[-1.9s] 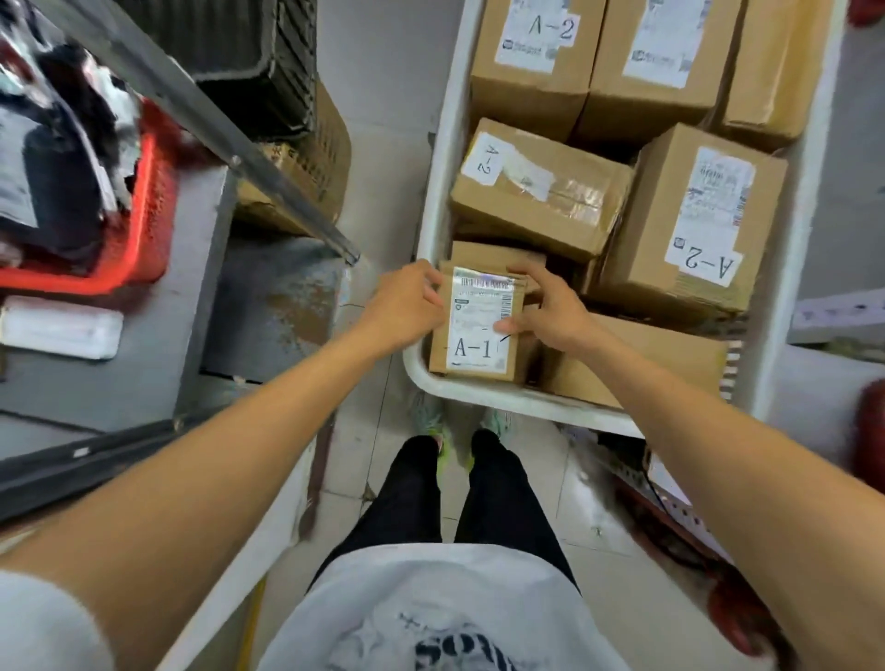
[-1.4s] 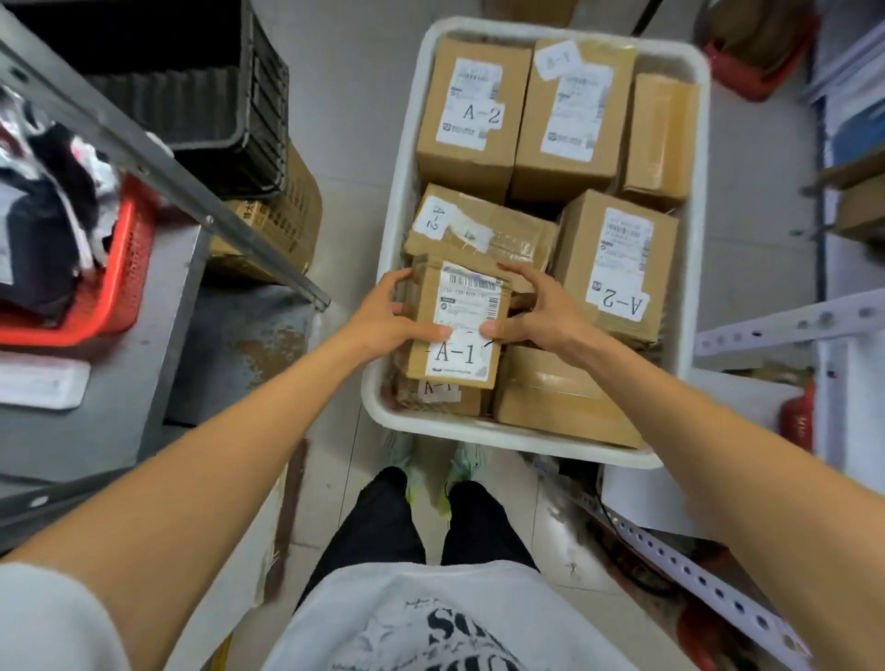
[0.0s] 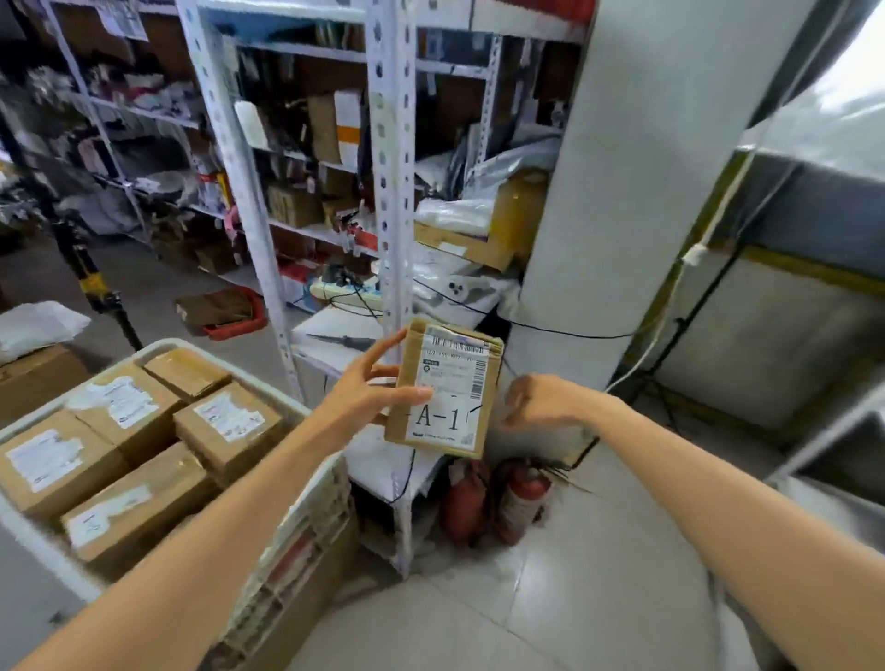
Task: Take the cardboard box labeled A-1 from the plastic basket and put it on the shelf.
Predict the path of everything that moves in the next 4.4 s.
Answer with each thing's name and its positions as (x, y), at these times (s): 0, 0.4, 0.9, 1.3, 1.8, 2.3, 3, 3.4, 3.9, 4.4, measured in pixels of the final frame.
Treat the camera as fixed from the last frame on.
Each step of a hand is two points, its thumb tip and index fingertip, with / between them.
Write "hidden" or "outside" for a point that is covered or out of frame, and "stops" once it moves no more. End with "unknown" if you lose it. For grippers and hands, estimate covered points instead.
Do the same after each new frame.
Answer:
small cardboard box labeled A-1: (445, 389) (790, 357) outside hidden hidden hidden hidden hidden hidden hidden
left hand: (430, 395)/(415, 332) (786, 380)/(743, 315) outside unknown
right hand: (496, 424)/(513, 417) (839, 463)/(859, 439) outside unknown

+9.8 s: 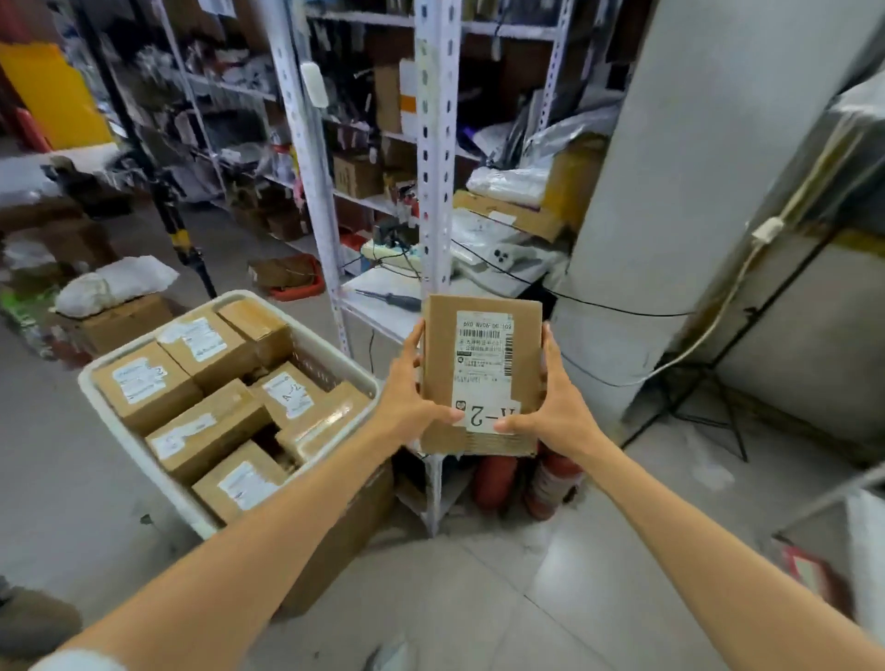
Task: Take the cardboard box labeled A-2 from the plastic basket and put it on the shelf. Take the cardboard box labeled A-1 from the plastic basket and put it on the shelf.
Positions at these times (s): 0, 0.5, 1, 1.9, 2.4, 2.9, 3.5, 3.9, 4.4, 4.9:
wide cardboard box labeled A-2: (481, 375) (825, 427) outside hidden hidden hidden hidden hidden hidden hidden
left hand: (467, 415)/(427, 321) (785, 461)/(770, 349) outside unknown
right hand: (490, 426)/(542, 321) (782, 480)/outside unknown

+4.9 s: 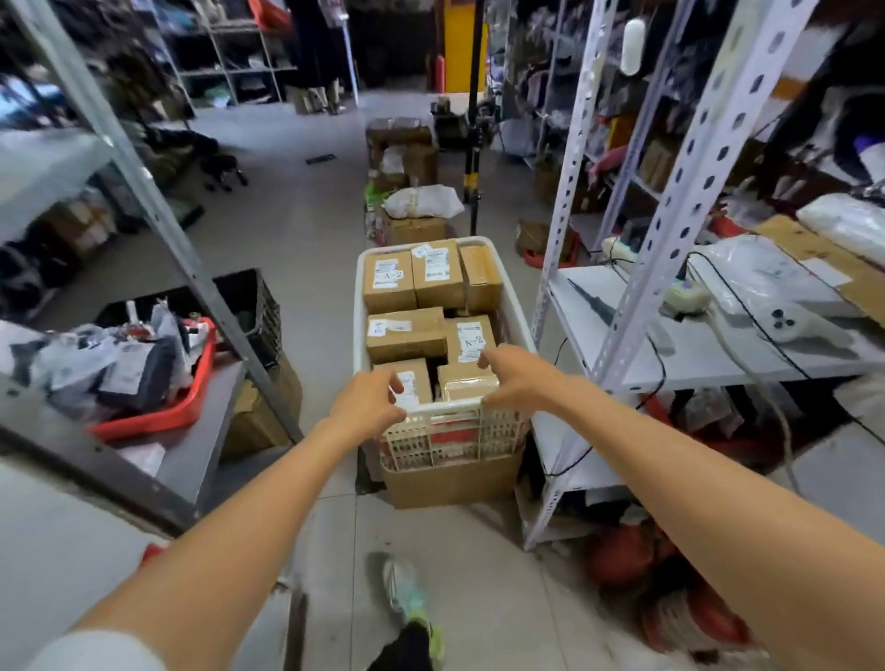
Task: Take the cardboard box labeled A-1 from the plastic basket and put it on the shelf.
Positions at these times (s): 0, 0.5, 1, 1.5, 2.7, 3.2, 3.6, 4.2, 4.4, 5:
large cardboard box labeled A-1: (467, 382) (467, 382) (467, 382) (475, 371) (417, 225) (416, 251) (446, 296) (612, 513) outside hidden
left hand: (406, 411)/(402, 388) (405, 336)/(409, 324) (411, 357)/(422, 352) (413, 353)/(424, 348) (414, 232)/(394, 213) (405, 251)/(408, 233) (431, 289)/(445, 254) (583, 495)/(634, 413) outside unknown
right hand: (484, 401)/(481, 371) (469, 336)/(461, 314) (469, 382)/(465, 361) (479, 386)/(465, 352) (424, 218)/(433, 211) (414, 256)/(447, 234) (437, 302)/(491, 281) (577, 531)/(754, 552) outside unknown

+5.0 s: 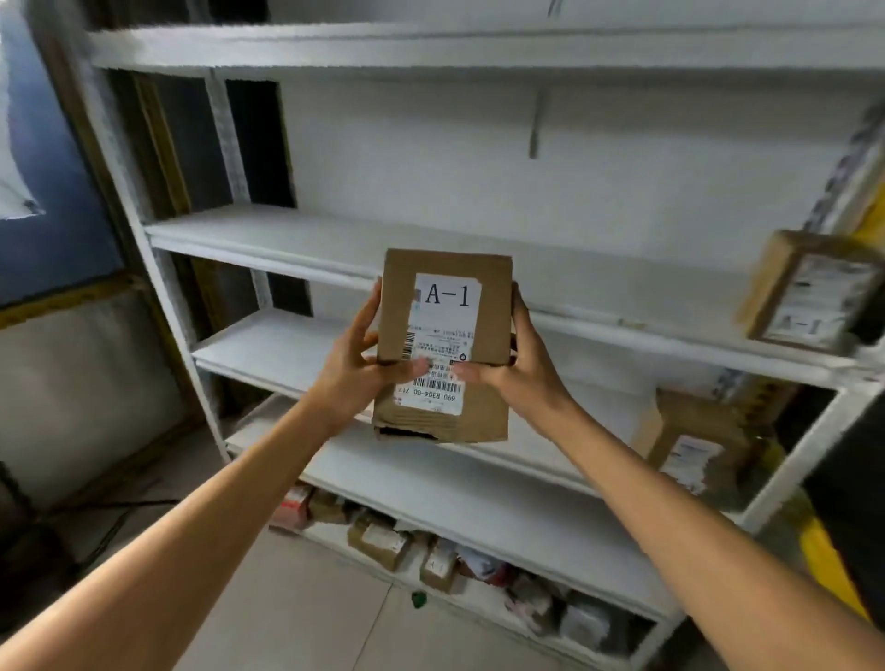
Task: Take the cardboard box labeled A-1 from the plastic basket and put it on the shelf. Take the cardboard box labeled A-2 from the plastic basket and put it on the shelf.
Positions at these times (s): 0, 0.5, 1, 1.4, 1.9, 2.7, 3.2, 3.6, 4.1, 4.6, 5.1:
large cardboard box labeled A-1: (444, 346) (651, 275) (699, 241) (704, 243) (717, 236) hidden hidden hidden hidden hidden hidden
left hand: (426, 370)/(386, 279) (615, 305)/(594, 232) (671, 275)/(652, 208) (672, 277)/(654, 211) (689, 284)/(661, 211) (253, 403)/(249, 377) outside unknown
right hand: (448, 373)/(494, 282) (656, 298)/(733, 226) (710, 274)/(771, 215) (703, 274)/(775, 217) (722, 250)/(803, 190) (267, 395)/(262, 366) outside unknown

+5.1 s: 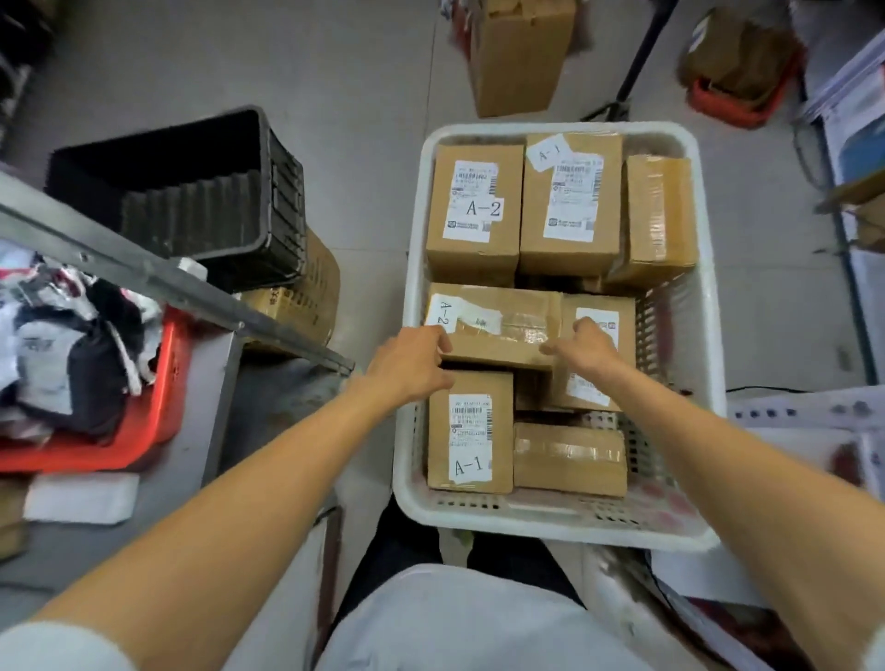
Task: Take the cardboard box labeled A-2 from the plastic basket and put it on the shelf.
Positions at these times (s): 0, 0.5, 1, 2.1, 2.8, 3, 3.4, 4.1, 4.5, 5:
narrow cardboard box with torn A-2 label: (494, 327) (492, 322) (565, 372) outside hidden hidden hidden hidden hidden hidden
left hand: (453, 378)/(450, 347) (447, 331)/(453, 300) (547, 359)/(575, 311) outside unknown
right hand: (542, 344)/(573, 325) (520, 333)/(562, 309) (634, 346)/(661, 313) outside unknown

